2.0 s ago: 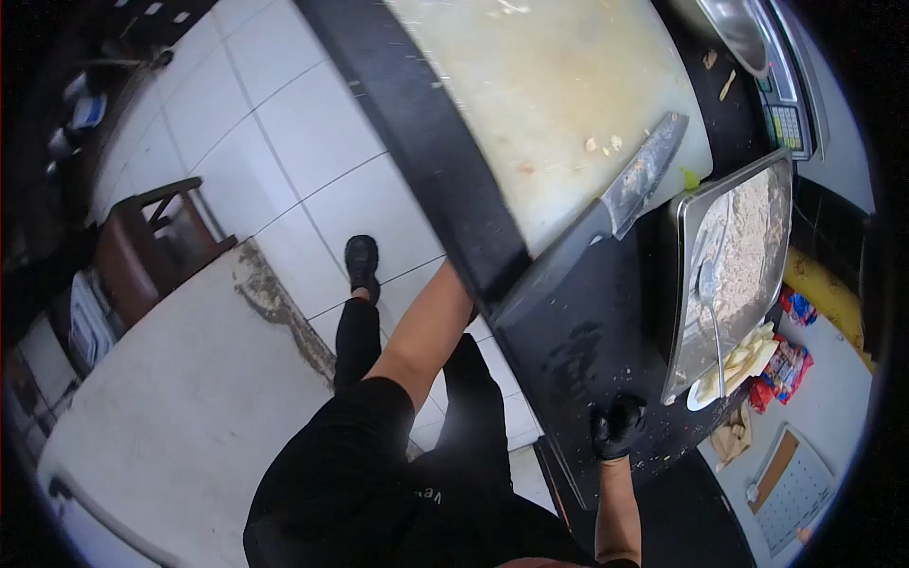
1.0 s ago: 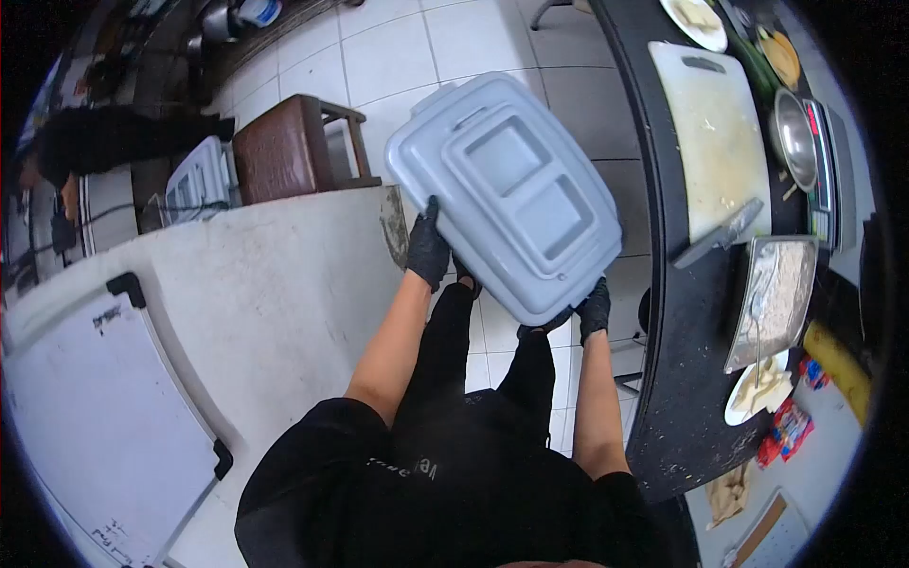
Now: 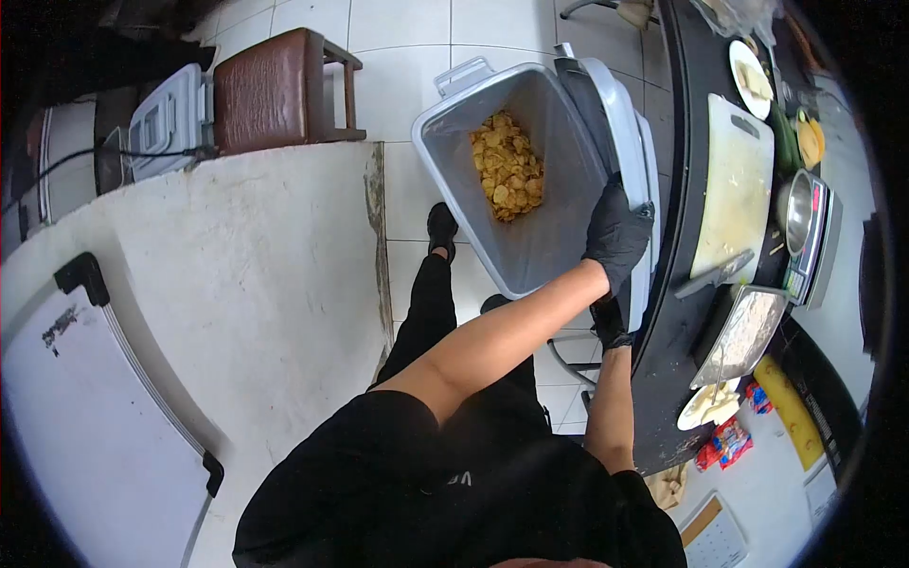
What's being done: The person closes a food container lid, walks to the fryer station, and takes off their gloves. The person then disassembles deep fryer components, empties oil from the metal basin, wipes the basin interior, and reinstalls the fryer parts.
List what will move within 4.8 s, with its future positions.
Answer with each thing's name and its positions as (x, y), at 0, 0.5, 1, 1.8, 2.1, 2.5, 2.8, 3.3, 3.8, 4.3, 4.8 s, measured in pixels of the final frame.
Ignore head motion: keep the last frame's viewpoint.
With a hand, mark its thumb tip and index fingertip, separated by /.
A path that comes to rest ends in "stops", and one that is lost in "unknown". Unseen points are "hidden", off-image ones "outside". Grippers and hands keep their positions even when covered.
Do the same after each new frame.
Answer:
grey plastic bin lid: (628, 177) (624, 206) (596, 314) (543, 494) (554, 518) (581, 428) (602, 425) (625, 417) (632, 430) (640, 441) (640, 441)
grey plastic bin of chips: (511, 177) (511, 177) (511, 177) (511, 177) (511, 177) (511, 177) (511, 177) (511, 177) (511, 177) (516, 188) (524, 198)
left hand: (645, 208)/(636, 178) (650, 274)/(645, 249) (619, 402)/(615, 384) outside outside (560, 504)/(554, 503) (568, 487)/(564, 483) (569, 460)/(562, 454) (464, 275)/(456, 258) (469, 252)/(460, 231) (472, 256)/(460, 240)
right hand: (628, 287)/(609, 277) (635, 305)/(623, 288) (570, 399)/(560, 388) (497, 550)/(486, 545) outside/(510, 560) (574, 513)/(574, 507) (563, 502)/(559, 489) (602, 489)/(600, 474) (626, 498)/(629, 497) (576, 374)/(599, 360) (581, 284)/(578, 281)

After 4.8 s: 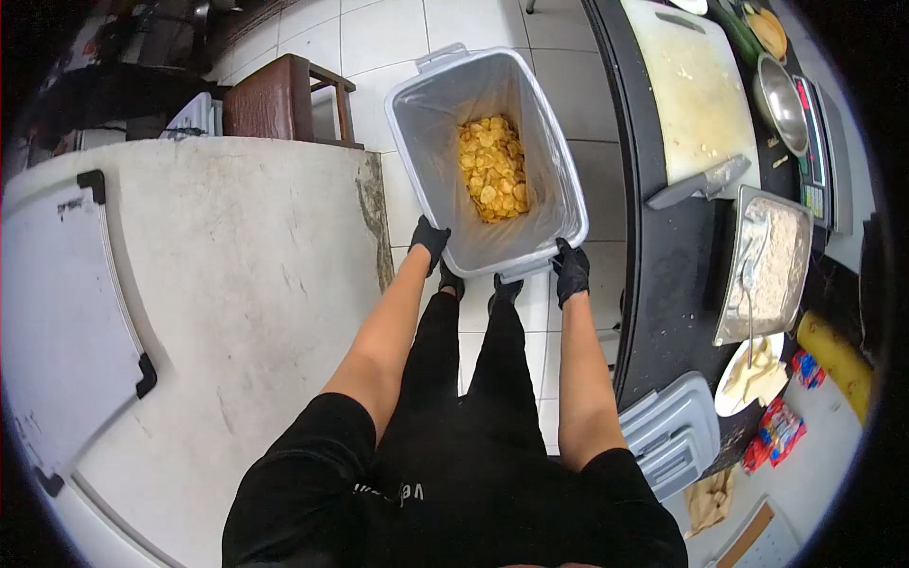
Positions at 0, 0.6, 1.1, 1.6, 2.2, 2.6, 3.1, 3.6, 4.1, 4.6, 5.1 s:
grey plastic bin of chips: (487, 162) (534, 200) (502, 231) (502, 231) (502, 231) hidden hidden hidden hidden hidden hidden
left hand: (446, 230)/(434, 216) (445, 335)/(443, 318) (403, 463)/(397, 454) (414, 509)/(410, 505) (360, 546)/(354, 550) (273, 542)/(267, 540) (236, 526)/(231, 525) (206, 499)/(200, 498) (197, 477)/(188, 475) (181, 496)/(179, 499) (140, 468)/(141, 471)
right hand: (561, 239)/(560, 239) (598, 268)/(609, 274) (556, 339)/(556, 332) (502, 341)/(506, 336) (343, 509)/(337, 489) (282, 517)/(275, 498) (210, 516)/(207, 507) (116, 487)/(112, 482) (158, 495)/(155, 488) (156, 482)/(153, 477) (108, 429)/(105, 428)

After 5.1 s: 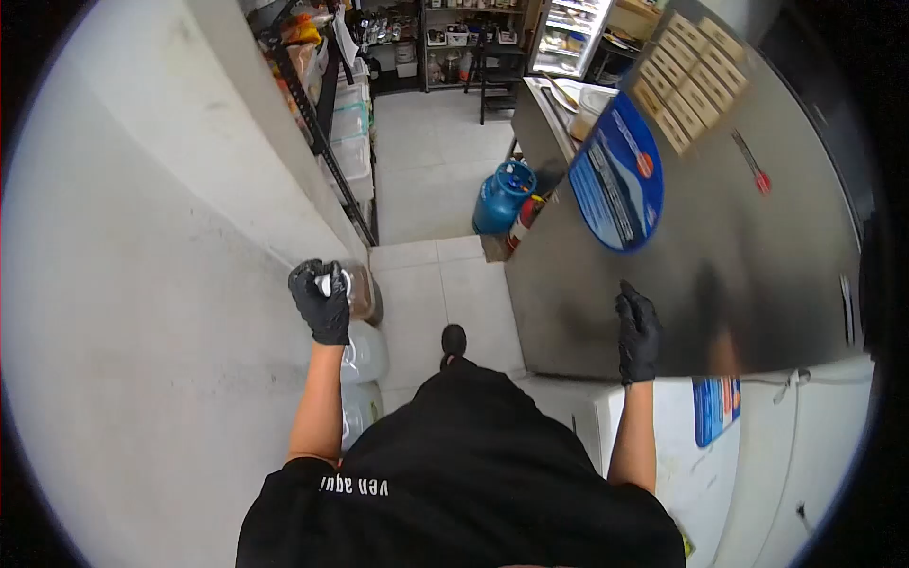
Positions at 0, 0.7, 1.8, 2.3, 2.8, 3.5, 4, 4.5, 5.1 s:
left hand: (333, 266)/(323, 268) (359, 38)/(354, 39) outside (609, 15)/(611, 9) (648, 36)/(648, 32) (690, 47)/(690, 43) (708, 63)/(709, 61) stops
right hand: (619, 308)/(623, 291) (518, 25)/(526, 12) (606, 29)/(606, 22) (673, 48)/(675, 44) (702, 59)/(704, 57) (759, 148)/(761, 151) (762, 159)/(762, 165) (761, 163)/(763, 167) (744, 121)/(741, 125)

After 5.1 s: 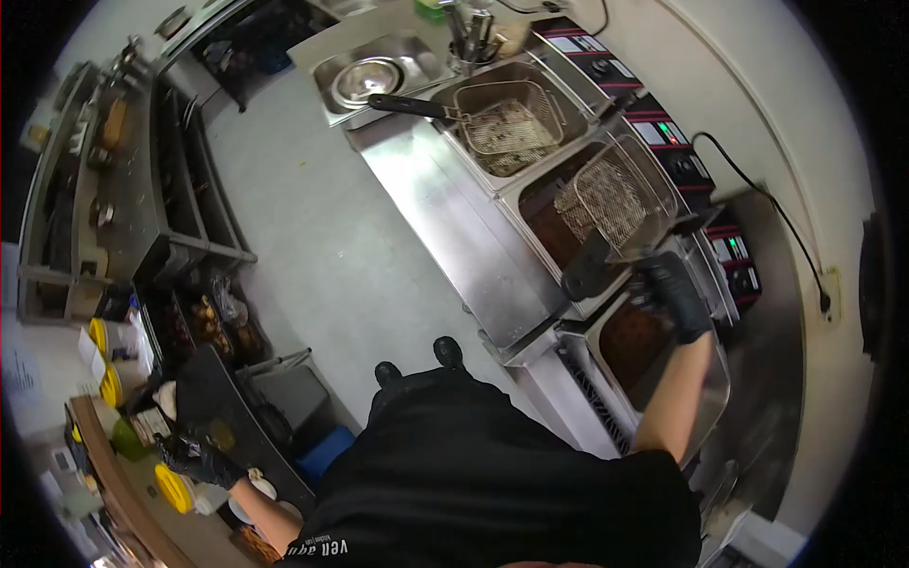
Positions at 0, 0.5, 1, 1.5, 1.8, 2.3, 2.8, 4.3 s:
wire fryer basket with black handle: (618, 196) (688, 221) (708, 361) (721, 385) (722, 424) (684, 407) stops
left hand: (180, 436)/(159, 437) (149, 330)/(131, 325) (174, 289)/(159, 278) (164, 294)/(148, 288) (170, 291)/(153, 282) (174, 291)/(154, 280) (181, 315)/(156, 307) (191, 389)/(152, 381)
right hand: (642, 258)/(635, 265) (706, 368)/(696, 341) (690, 456)/(685, 439) (708, 470)/(710, 453) (699, 481)/(702, 470) (653, 462)/(660, 451) (726, 430)/(735, 416) (745, 297)/(755, 273)

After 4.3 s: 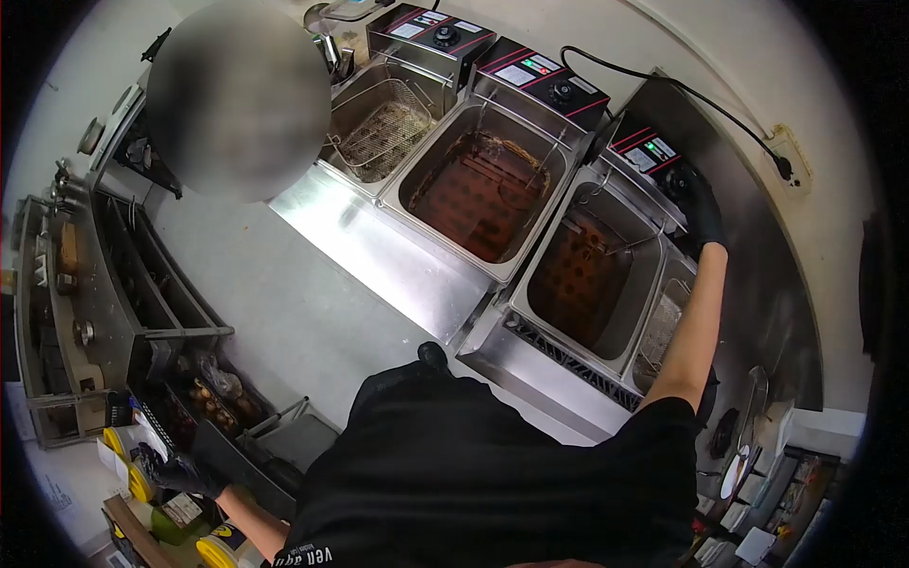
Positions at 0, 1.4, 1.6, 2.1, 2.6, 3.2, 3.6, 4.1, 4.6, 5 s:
crumpled black disposable gloves: hidden hidden hidden hidden (109, 262) (121, 178) (143, 130) (193, 76) (188, 63) hidden
left hand: (172, 450)/(144, 452) (214, 417)/(192, 406) (182, 428)/(169, 428) (159, 415)/(151, 415) (108, 268)/(105, 264) (120, 173)/(123, 169) (150, 126)/(153, 124) (156, 80)/(163, 78) (190, 65)/(196, 62) (216, 63)/(222, 62)
right hand: (687, 197)/(688, 167) (152, 346)/(150, 322) (137, 413)/(131, 390) (130, 416)/(132, 414) (107, 274)/(111, 279) (109, 190)/(112, 179) (138, 129)/(139, 113) (195, 71)/(198, 71) (187, 58)/(190, 53) (207, 72)/(212, 72)

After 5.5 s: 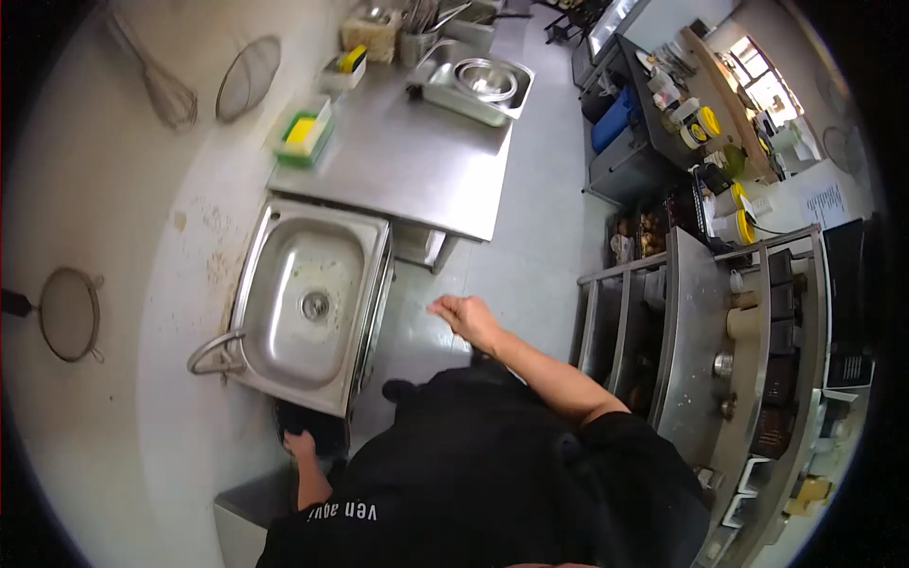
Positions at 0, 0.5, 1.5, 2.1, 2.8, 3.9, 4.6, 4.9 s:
left hand: (305, 433)/(284, 431) (374, 404)/(346, 409) (524, 107)/(509, 90) (574, 63)/(567, 50) (613, 22)/(611, 11) (619, 66)/(624, 59) outside outside/(234, 7)
right hand: (431, 309)/(438, 310) (842, 243)/(826, 247) (686, 125)/(694, 107) (638, 48)/(633, 40) (686, 47)/(687, 45) outside (597, 13)/(594, 6) (579, 4)/outside

